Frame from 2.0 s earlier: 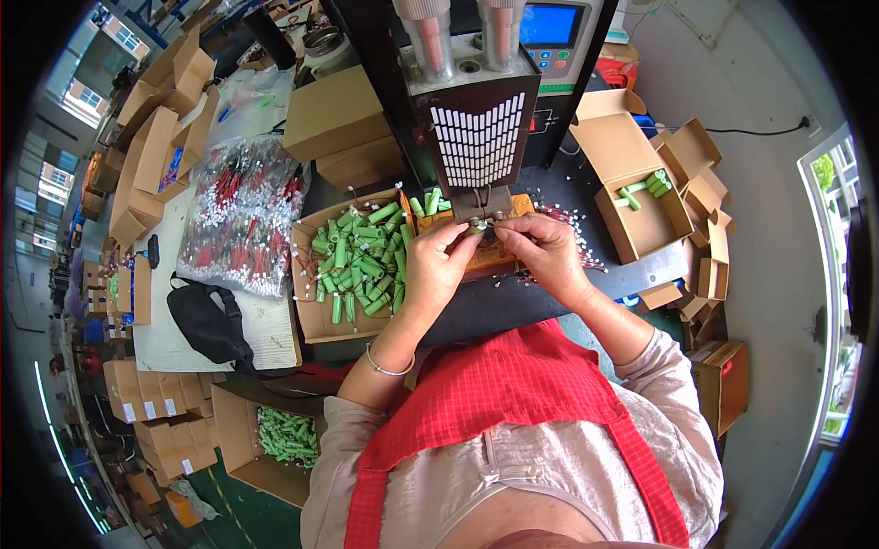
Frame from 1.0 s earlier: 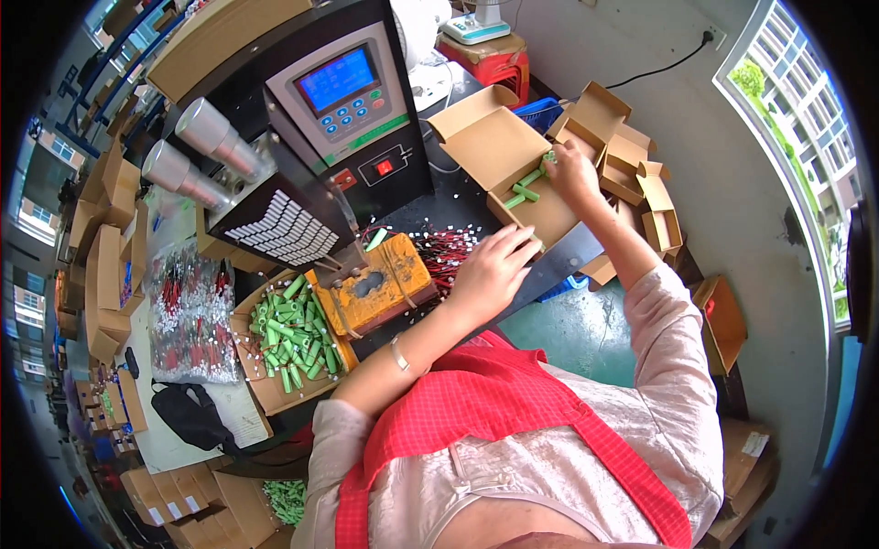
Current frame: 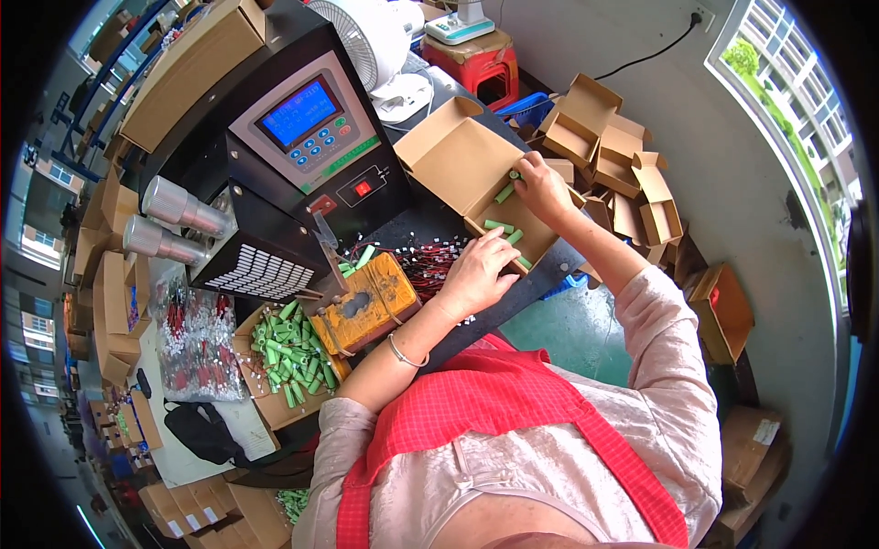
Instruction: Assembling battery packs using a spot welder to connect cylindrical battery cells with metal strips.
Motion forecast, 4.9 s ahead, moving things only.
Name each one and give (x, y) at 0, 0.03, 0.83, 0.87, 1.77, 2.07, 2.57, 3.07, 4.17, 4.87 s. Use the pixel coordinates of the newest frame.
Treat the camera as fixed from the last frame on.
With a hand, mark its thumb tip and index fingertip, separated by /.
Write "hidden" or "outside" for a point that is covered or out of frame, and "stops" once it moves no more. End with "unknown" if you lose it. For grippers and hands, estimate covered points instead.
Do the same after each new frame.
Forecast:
bunch of green battery cells: (515, 176) (515, 177) (489, 278) (490, 278) (487, 328) (479, 333) (473, 330) (481, 327) (472, 333) (477, 334)
left hand: (513, 278)/(516, 257) (513, 278)/(516, 257) (490, 242)/(505, 242) (490, 247)/(503, 246) (501, 339)/(509, 338) (487, 325)/(501, 327) (466, 320)/(484, 310) (484, 328)/(489, 312) (477, 299)/(480, 283) (462, 310)/(464, 296)
right hand: (516, 183)/(519, 173) (516, 183)/(519, 173) (508, 271)/(502, 255) (509, 265)/(504, 249) (516, 212)/(507, 203) (499, 245)/(492, 229) (500, 348)/(490, 336) (501, 343)/(479, 332) (487, 330)/(478, 310) (476, 289)/(465, 271)

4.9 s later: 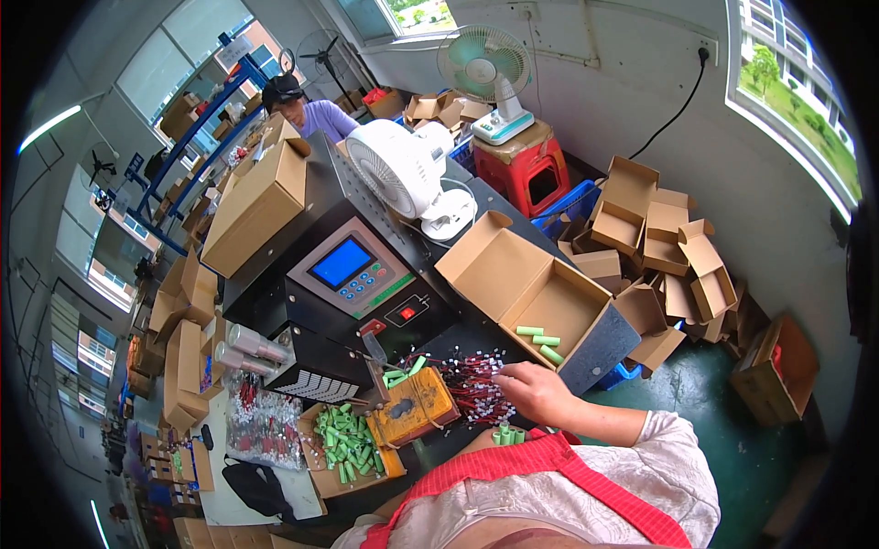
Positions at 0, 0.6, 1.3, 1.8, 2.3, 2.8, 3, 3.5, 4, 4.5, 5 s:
bunch of green battery cells: (508, 435) (508, 433) (509, 437) (508, 441) (446, 419) (429, 439) (401, 432) (401, 410) (399, 412) (386, 416) (394, 413)
red wire lead with white connector: hidden hidden hidden (503, 364) (508, 392) (459, 433) (435, 421) (415, 399) (410, 398) stops
left hand: (500, 413)/(505, 400) (496, 419)/(499, 406) (521, 424)/(523, 412) (525, 446)/(528, 435) (469, 422)/(464, 404) (451, 441)/(449, 430) (424, 431)/(415, 418) (411, 408)/(401, 399) (408, 410)/(399, 403) (403, 414)/(392, 404) (404, 407)/(396, 403)
right hand: (510, 396)/(499, 380) (499, 395)/(501, 388) (500, 391)/(496, 383) (513, 380)/(513, 379) (520, 391)/(517, 388) (462, 444)/(454, 434) (445, 423)/(446, 422) (415, 400)/(425, 412) (421, 411)/(420, 411) (418, 406)/(421, 407) (413, 405)/(416, 400)

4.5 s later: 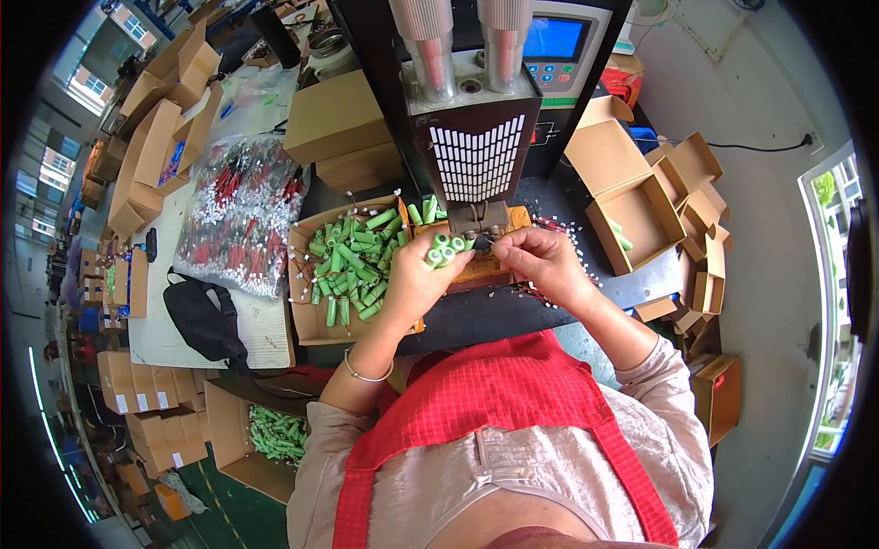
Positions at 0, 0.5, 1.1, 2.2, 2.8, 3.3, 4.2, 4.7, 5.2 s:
bunch of green battery cells: (445, 250) (458, 249) (340, 267) (463, 275) (485, 276) (465, 272) (467, 250) (432, 256) (454, 253)
red wire lead with white connector: hidden hidden hidden (573, 246) (578, 304) (504, 282) (494, 244) (499, 267) (484, 244)
left hand: (470, 254)/(458, 236) (476, 246)/(466, 237) (364, 259)/(355, 257) (490, 283)/(489, 262) (506, 272)/(508, 253) (495, 275)/(488, 252) (471, 249)/(471, 236) (461, 263)/(454, 254) (470, 254)/(464, 239)
right hand: (500, 250)/(496, 253) (495, 247)/(497, 242) (575, 237)/(567, 230) (582, 255)/(582, 247) (591, 309)/(590, 305) (509, 293)/(507, 281) (502, 254)/(498, 247) (509, 272)/(500, 271) (493, 253)/(491, 242)

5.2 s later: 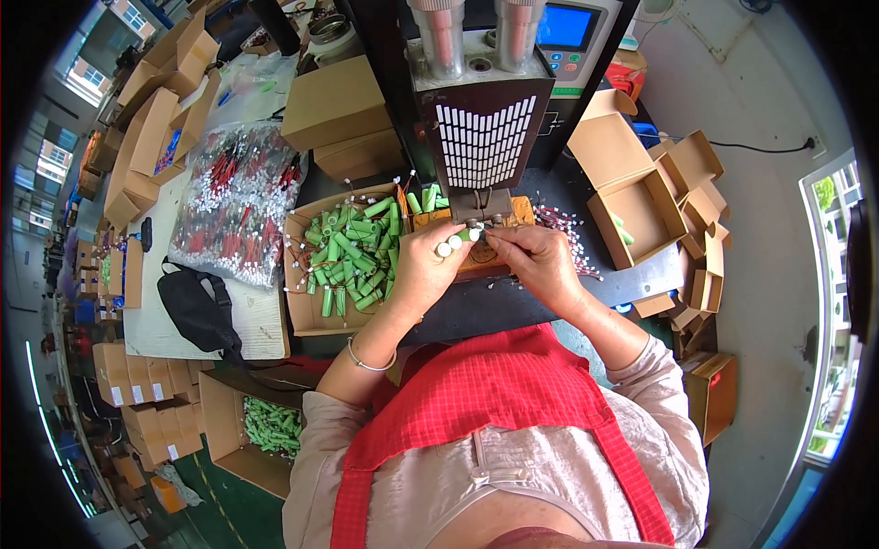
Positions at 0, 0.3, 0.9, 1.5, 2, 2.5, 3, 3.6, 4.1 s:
bunch of green battery cells: (455, 242) (460, 241) (316, 250) (415, 253) (458, 236) (460, 236) (441, 246) (457, 237) (460, 233)
red wire lead with white connector: hidden hidden hidden (577, 239) (506, 263) (504, 254) (501, 271) (497, 269) (500, 253)
left hand: (471, 243)/(465, 228) (475, 242)/(468, 226) (334, 244)/(331, 232) (443, 256)/(440, 235) (480, 241)/(467, 228) (484, 236)/(473, 222) (466, 261)/(468, 242) (478, 239)/(473, 228) (480, 236)/(476, 227)
right hand: (495, 242)/(492, 231) (498, 237)/(496, 230) (576, 234)/(576, 228) (580, 244)/(584, 246) (515, 264)/(516, 271) (517, 253)/(510, 257) (518, 276)/(514, 266) (502, 272)/(493, 262) (501, 256)/(492, 251)

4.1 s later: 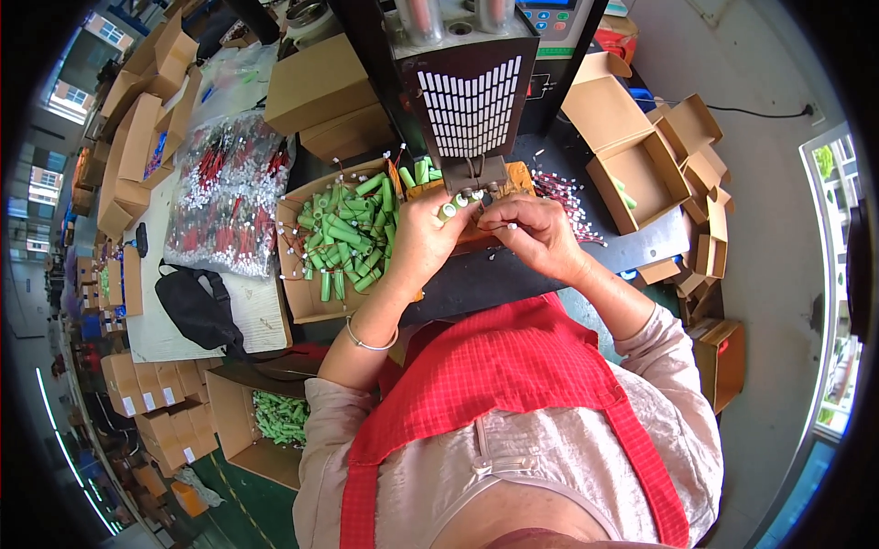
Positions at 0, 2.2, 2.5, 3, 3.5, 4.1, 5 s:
bunch of green battery cells: (455, 206) (462, 205) (461, 206) (440, 211) (460, 205) (332, 215) (478, 217)
red wire lead with white connector: hidden (493, 195) (492, 200) (489, 229) (490, 199) hidden hidden
left hand: (475, 207)/(471, 198) (480, 210)/(475, 193) (474, 207)/(468, 194) (459, 216)/(457, 194) (474, 210)/(469, 198) (349, 207)/(345, 184) (500, 227)/(495, 200)
right hand: (498, 226)/(489, 222) (496, 202)/(494, 217) (506, 211)/(498, 215) (506, 233)/(501, 236) (498, 208)/(496, 208) (586, 219)/(584, 213) (576, 237)/(578, 235)

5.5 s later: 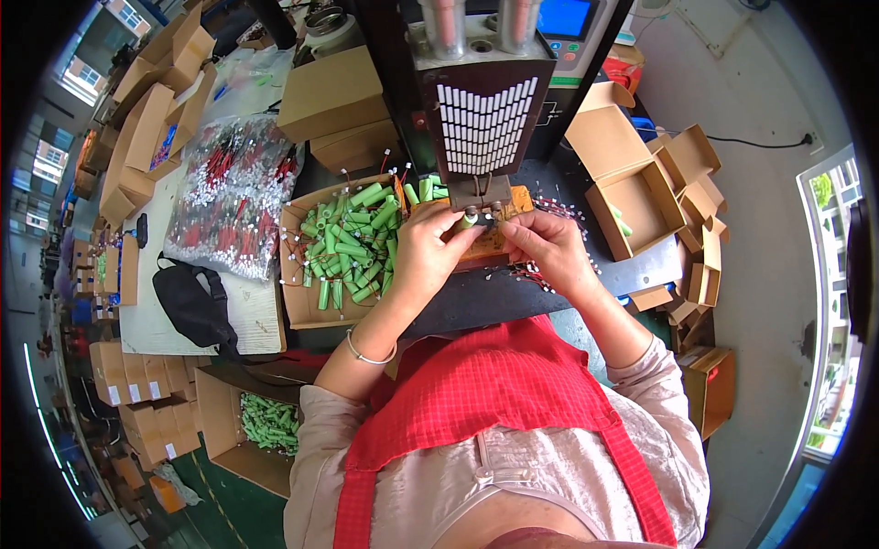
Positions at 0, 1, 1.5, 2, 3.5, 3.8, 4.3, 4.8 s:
three green battery cells: (622, 224) (622, 224) (622, 224) (622, 224) (612, 249) (598, 258) (578, 257) (582, 270)
left hand: (477, 231)/(472, 210) (471, 231)/(468, 214) (468, 225)/(467, 212) (364, 241)/(352, 220) (588, 230)/(611, 248) (583, 239)/(598, 246) (586, 251)/(592, 249) (578, 257)/(588, 257)
right hand: (509, 226)/(505, 234) (507, 230)/(503, 238) (490, 214)/(490, 230) (619, 216)/(621, 204) (609, 270)/(607, 250) (610, 270)/(607, 248) (618, 209)/(618, 197) (605, 270)/(604, 254)

